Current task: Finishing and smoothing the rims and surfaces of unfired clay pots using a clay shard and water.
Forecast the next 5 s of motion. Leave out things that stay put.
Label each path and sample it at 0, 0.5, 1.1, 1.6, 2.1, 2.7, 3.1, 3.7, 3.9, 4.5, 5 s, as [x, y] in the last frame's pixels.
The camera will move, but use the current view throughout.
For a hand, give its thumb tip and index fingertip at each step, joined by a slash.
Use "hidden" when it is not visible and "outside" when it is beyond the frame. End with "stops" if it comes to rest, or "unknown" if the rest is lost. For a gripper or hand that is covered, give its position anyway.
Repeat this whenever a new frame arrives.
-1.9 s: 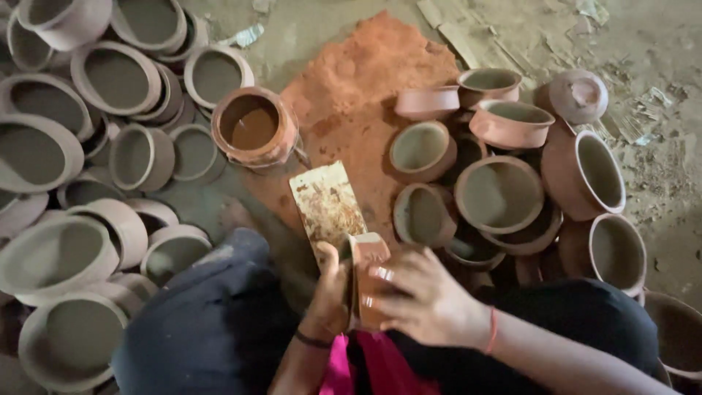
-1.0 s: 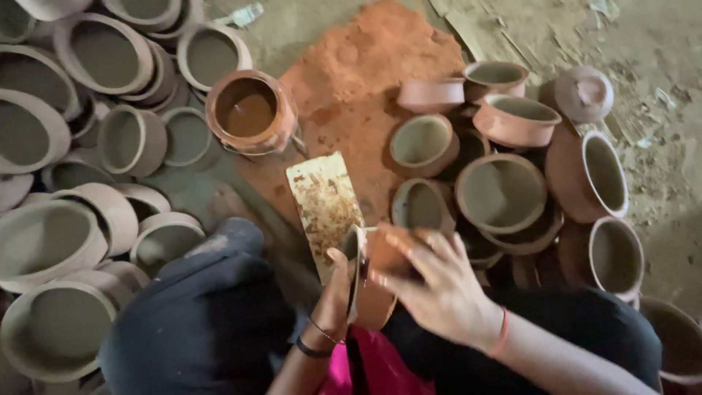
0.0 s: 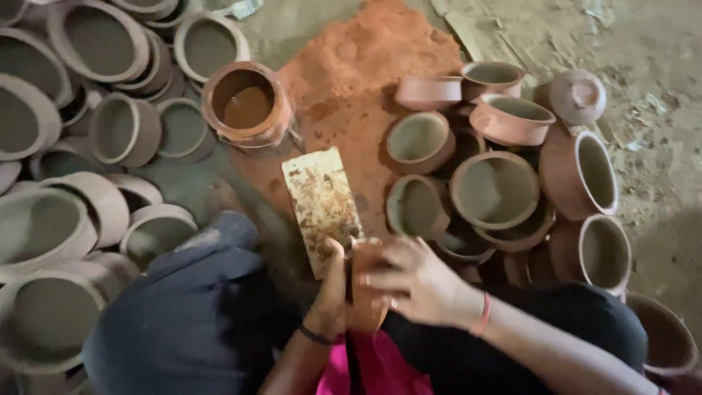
small clay pot with red slip coating: [366, 283] [359, 284] [365, 269] [359, 276] [356, 265] [350, 243] [325, 230] [341, 221] [336, 221] [320, 224] [305, 228]
flat reddish clay shard: [371, 269] [366, 286] [368, 261] [363, 287] [360, 285] [356, 271] [392, 257] [321, 203] [293, 202] [362, 235] [337, 202]
left hand: [326, 238]/[380, 245] [322, 238]/[377, 246] [324, 226]/[378, 227] [320, 232]/[369, 235] [313, 229]/[370, 232] [299, 226]/[354, 220] [286, 216]/[321, 213] [321, 217]/[293, 213] [318, 217]/[295, 218] [317, 237]/[314, 239] [291, 204]/[262, 186]
right hand: [383, 297]/[362, 278] [374, 303]/[355, 289] [386, 286]/[364, 271] [380, 309]/[359, 299] [373, 316]/[357, 304] [374, 295]/[352, 285] [389, 262]/[379, 239] [333, 215]/[321, 196] [312, 208]/[297, 206] [355, 239]/[362, 225] [335, 207]/[337, 185]

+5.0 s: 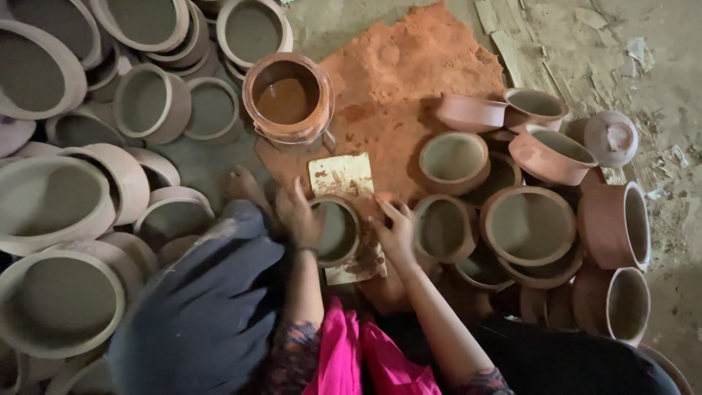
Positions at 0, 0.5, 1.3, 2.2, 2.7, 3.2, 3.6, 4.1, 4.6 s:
small clay pot with red slip coating: [329, 230] [343, 229] [365, 210] [359, 216] [372, 209] [378, 198] [527, 149] [553, 144] [545, 162]
flat reddish clay shard: [375, 214] [370, 207] [333, 217] [391, 218] [437, 228] outside outside outside [686, 206]
left hand: [319, 202]/[295, 177] [338, 203]/[292, 172] [291, 210]/[288, 210] [333, 219]/[310, 212] [339, 203]/[315, 196] [391, 214]/[385, 208] [487, 175]/[478, 155] [493, 178]/[498, 160] [321, 64]/[320, 56]
right hand: [372, 219]/[380, 196] [372, 222]/[369, 204] [340, 239]/[334, 218] [394, 233]/[379, 222] [447, 230]/[443, 209] outside outside outside outside/[699, 179]

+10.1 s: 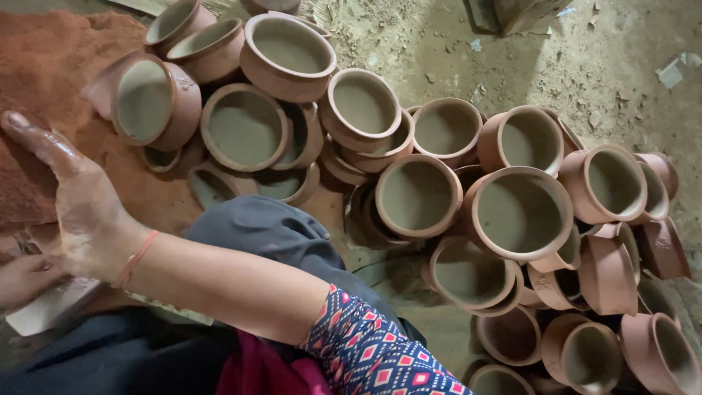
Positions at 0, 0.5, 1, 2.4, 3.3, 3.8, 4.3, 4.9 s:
small unfired clay pot: hidden hidden hidden [85, 325] [94, 332] [117, 308] [114, 311] [109, 321]
flat reddish clay shard: [27, 181] [29, 182] [25, 187] [26, 313] [72, 322] [66, 346] [104, 340] [80, 262]
right hand: [28, 134]/[4, 134] [30, 141]/[8, 137] [40, 155]/[12, 151] [42, 343]/outside [128, 344]/[59, 338] [117, 356]/[54, 379] [148, 352]/[91, 367] [102, 295]/[85, 264]

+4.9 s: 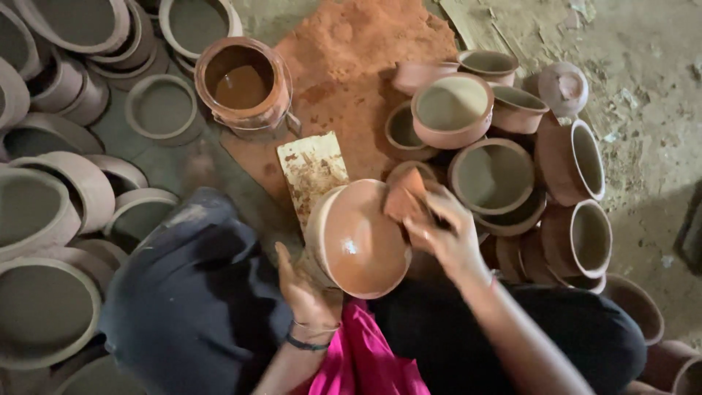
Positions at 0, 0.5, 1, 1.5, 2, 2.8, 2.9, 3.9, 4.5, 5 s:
small unfired clay pot: [358, 238] [350, 236] [364, 246] [364, 252] [369, 247] [357, 263] [358, 262] [370, 270] [368, 276] [369, 277]
flat reddish clay shard: [408, 200] [420, 251] [420, 195] [378, 222] [426, 280] [402, 263] [409, 267] [390, 292] [377, 299] [386, 290]
left hand: [277, 247]/[326, 225] [293, 246]/[317, 227] [305, 242]/[332, 233] [311, 242]/[345, 225] [305, 243]/[336, 225] [323, 250]/[368, 237] [324, 250]/[368, 238] [332, 250]/[387, 251] [328, 242]/[377, 238] [339, 241]/[398, 257]
right hand: [401, 226]/[405, 202] [421, 285]/[420, 259] [429, 246]/[417, 214] [381, 259]/[377, 231] [427, 314]/[419, 300] [418, 297]/[429, 233] [421, 297]/[431, 235] [394, 322]/[372, 300] [390, 334]/[364, 316] [393, 314]/[372, 300]

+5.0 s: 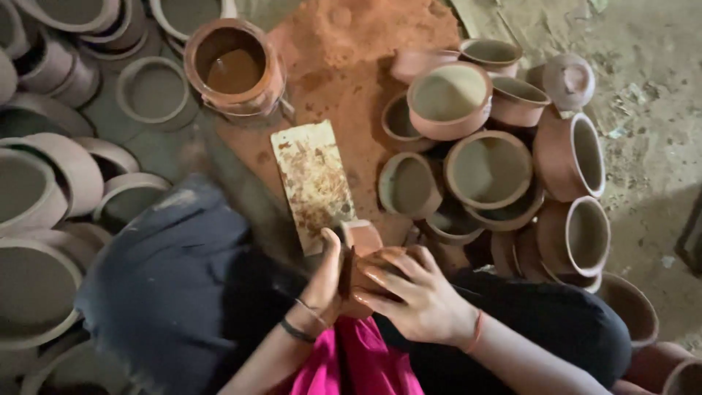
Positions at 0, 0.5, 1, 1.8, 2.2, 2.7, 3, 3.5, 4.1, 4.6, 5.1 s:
small unfired clay pot: [361, 267] [361, 269] [364, 272] [356, 276] [360, 262] [360, 261] [366, 258] [336, 234] [321, 203] [330, 229] [328, 198]
flat reddish clay shard: [376, 280] [384, 267] [396, 250] [369, 259] [370, 278] [377, 270] [395, 225] [425, 191] [410, 188] [302, 199] [355, 244]
left hand: [329, 231]/[390, 245] [333, 237]/[388, 254] [336, 243]/[376, 250] [329, 245]/[359, 249] [322, 231]/[373, 241] [317, 235]/[379, 253] [321, 222]/[379, 235] [286, 223]/[338, 226] [303, 183]/[313, 186] [306, 217]/[283, 209] [306, 207]/[296, 207]
right hand: [384, 304]/[362, 290] [393, 289]/[371, 268] [397, 286]/[383, 261] [378, 287]/[358, 268] [379, 307]/[356, 295] [383, 297]/[365, 281] [395, 256]/[376, 237] [429, 183]/[415, 170] [437, 176]/[420, 167] [313, 218]/[297, 211] [344, 257]/[341, 239]

